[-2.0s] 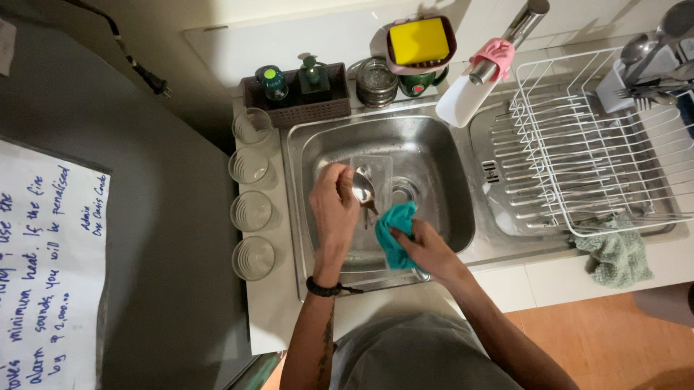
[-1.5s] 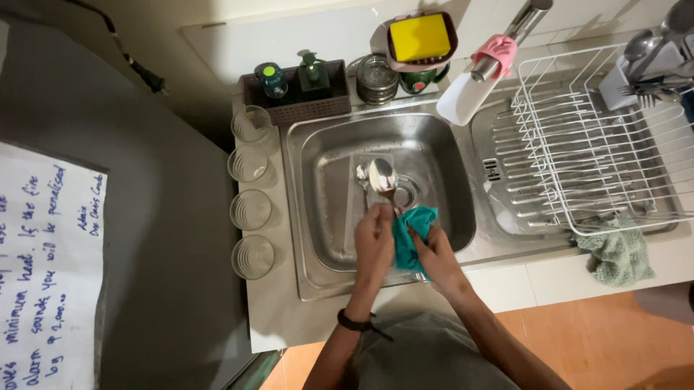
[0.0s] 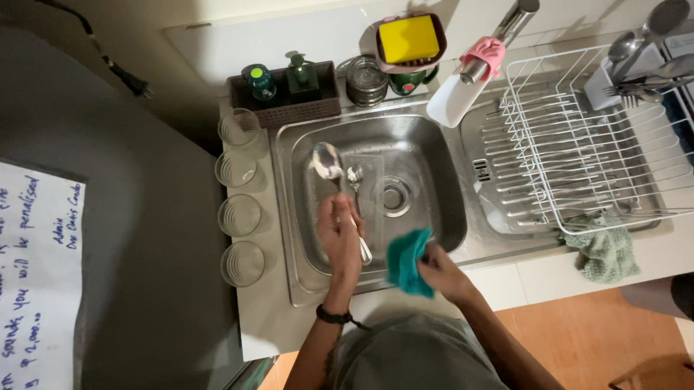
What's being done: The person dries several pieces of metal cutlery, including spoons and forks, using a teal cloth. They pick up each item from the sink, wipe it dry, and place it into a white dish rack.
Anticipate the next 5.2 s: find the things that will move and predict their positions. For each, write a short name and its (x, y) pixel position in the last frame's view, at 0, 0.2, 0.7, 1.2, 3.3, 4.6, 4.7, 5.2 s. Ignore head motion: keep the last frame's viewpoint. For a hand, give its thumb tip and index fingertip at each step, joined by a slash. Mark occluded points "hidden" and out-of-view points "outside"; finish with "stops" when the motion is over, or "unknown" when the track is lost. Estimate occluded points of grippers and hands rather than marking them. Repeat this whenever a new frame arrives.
teal cloth: (409, 262) (397, 221) (396, 196) (591, 148) (662, 87) (428, 255) (427, 250) (458, 239)
metal spoon: (342, 197) (370, 196) (383, 220) (510, 190) hidden hidden hidden hidden
left hand: (346, 207)/(357, 210) (368, 221)/(379, 221) (387, 244)/(391, 258) (352, 248)/(363, 249) (369, 235)/(369, 230) (353, 218)/(349, 218) (353, 217)/(350, 218) (366, 217)/(370, 227)
right hand: (405, 264)/(403, 266) (391, 223)/(388, 216) (388, 198)/(397, 198) (586, 161)/(568, 136) outside/(676, 38) (464, 228)/(442, 222) (467, 225)/(437, 213) (500, 215)/(464, 194)

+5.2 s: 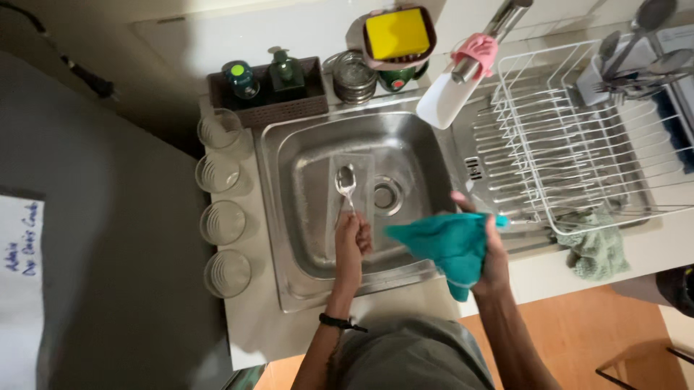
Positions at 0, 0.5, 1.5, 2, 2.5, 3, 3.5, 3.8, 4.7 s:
teal cloth: (452, 245) (414, 237) (394, 217) (412, 225) (421, 242) (380, 267) (411, 268) (404, 220) (360, 243)
metal spoon: (350, 204) (380, 221) (359, 213) (343, 207) (382, 175) (365, 184) (328, 181) (375, 193) (363, 201)
left hand: (357, 222)/(361, 232) (379, 239)/(387, 259) (361, 236)/(379, 233) (355, 227)/(377, 227) (384, 200)/(400, 219) (366, 204)/(371, 229) (329, 199)/(341, 216) (371, 210)/(382, 235) (375, 262)/(382, 262)
right hand: (495, 220)/(458, 197) (401, 201)/(414, 205) (413, 218)/(420, 212) (507, 192)/(491, 187) (432, 293)/(413, 213) (405, 237)/(360, 236) (444, 282)/(396, 228) (419, 219)/(395, 207) (366, 233)/(367, 247)

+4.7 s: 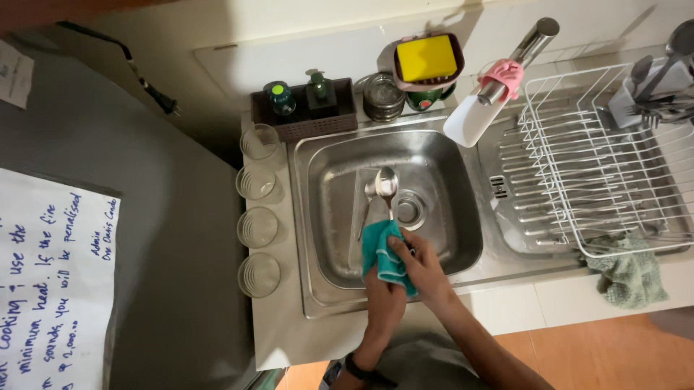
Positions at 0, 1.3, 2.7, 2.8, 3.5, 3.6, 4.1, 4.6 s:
teal cloth: (385, 253) (402, 244) (406, 283) (409, 280) (403, 278) (402, 287) (414, 228) (415, 231)
metal spoon: (389, 213) (405, 220) (394, 231) (397, 234) (375, 218) (342, 206) (410, 242) (407, 242)
left hand: (398, 273)/(405, 274) (399, 292)/(401, 297) (400, 237)/(403, 241) (401, 236)/(402, 239) (376, 223)/(387, 229) (350, 211)/(365, 221) (406, 256)/(415, 264) (414, 264)/(415, 277)
right hand: (391, 244)/(391, 258) (410, 225)/(408, 239) (401, 256)/(401, 272) (400, 251)/(398, 263) (404, 261)/(398, 264) (409, 268)/(401, 274) (422, 234)/(418, 231) (426, 227)/(427, 232)

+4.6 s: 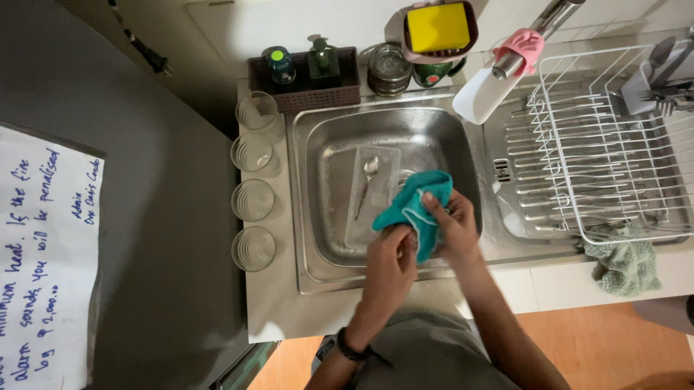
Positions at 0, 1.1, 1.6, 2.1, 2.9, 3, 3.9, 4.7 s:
teal cloth: (414, 209) (413, 227) (410, 216) (404, 199) (400, 252) (400, 252) (408, 211) (396, 240)
metal spoon: (406, 220) hidden hidden hidden hidden hidden (429, 187) (405, 222)
left hand: (412, 243)/(413, 256) (396, 247)/(397, 258) (400, 245)/(406, 251) (411, 241)/(420, 248) (383, 236)/(386, 243) (380, 233)/(383, 241) (388, 219)/(367, 190) (401, 255)/(399, 233)
right hand: (426, 205)/(427, 210) (402, 227)/(412, 231) (393, 221)/(408, 226) (417, 199)/(422, 216) (392, 248)/(406, 258) (393, 249)/(400, 253) (423, 198)/(423, 212) (428, 216)/(420, 217)

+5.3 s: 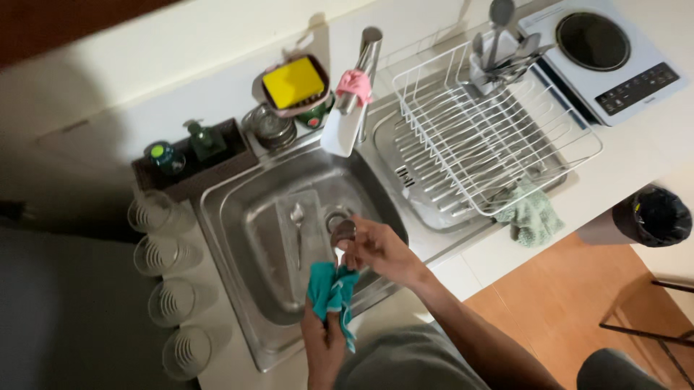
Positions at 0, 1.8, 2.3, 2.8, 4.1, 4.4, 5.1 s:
teal cloth: (332, 295) hidden hidden (358, 287) (388, 303) (406, 307) (399, 277)
metal spoon: (339, 255) (534, 19) (515, 52) hidden hidden hidden hidden
right hand: (343, 250)/(343, 257) (532, 20)/(540, 4) (518, 43)/(516, 39) outside (420, 311)/(403, 297) (411, 289)/(405, 289) (409, 280)/(402, 276)

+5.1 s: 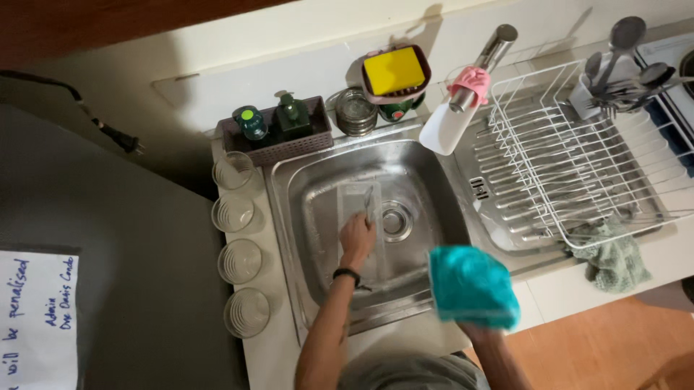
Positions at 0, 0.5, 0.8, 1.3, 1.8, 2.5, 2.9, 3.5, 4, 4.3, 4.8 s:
teal cloth: (473, 286) (420, 221) (388, 231) (393, 225) (394, 199) (391, 217) (396, 257) (401, 282) (403, 206) (381, 219) (393, 212)
metal spoon: (367, 212) (376, 188) (381, 183) (402, 179) (396, 182) (383, 191) (363, 195) (340, 181) (381, 204) (380, 205) (387, 223)
left hand: (372, 224)/(368, 229) (374, 214)/(389, 211) (380, 217)/(383, 224) (399, 254)/(386, 229) (398, 256)/(403, 268) (369, 180)/(368, 186) (337, 180)/(345, 188) (348, 195)/(367, 209) (382, 225)/(392, 237) (383, 246)/(386, 255) (386, 250)/(391, 264)
right hand: (484, 292)/(476, 286) (420, 213)/(402, 202) (385, 230)/(381, 227) (394, 211)/(393, 212) (395, 189)/(397, 200) (377, 203)/(391, 228) (393, 250)/(396, 266) (400, 273)/(404, 281) (411, 205)/(388, 212) (378, 213)/(378, 224) (388, 210)/(389, 212)

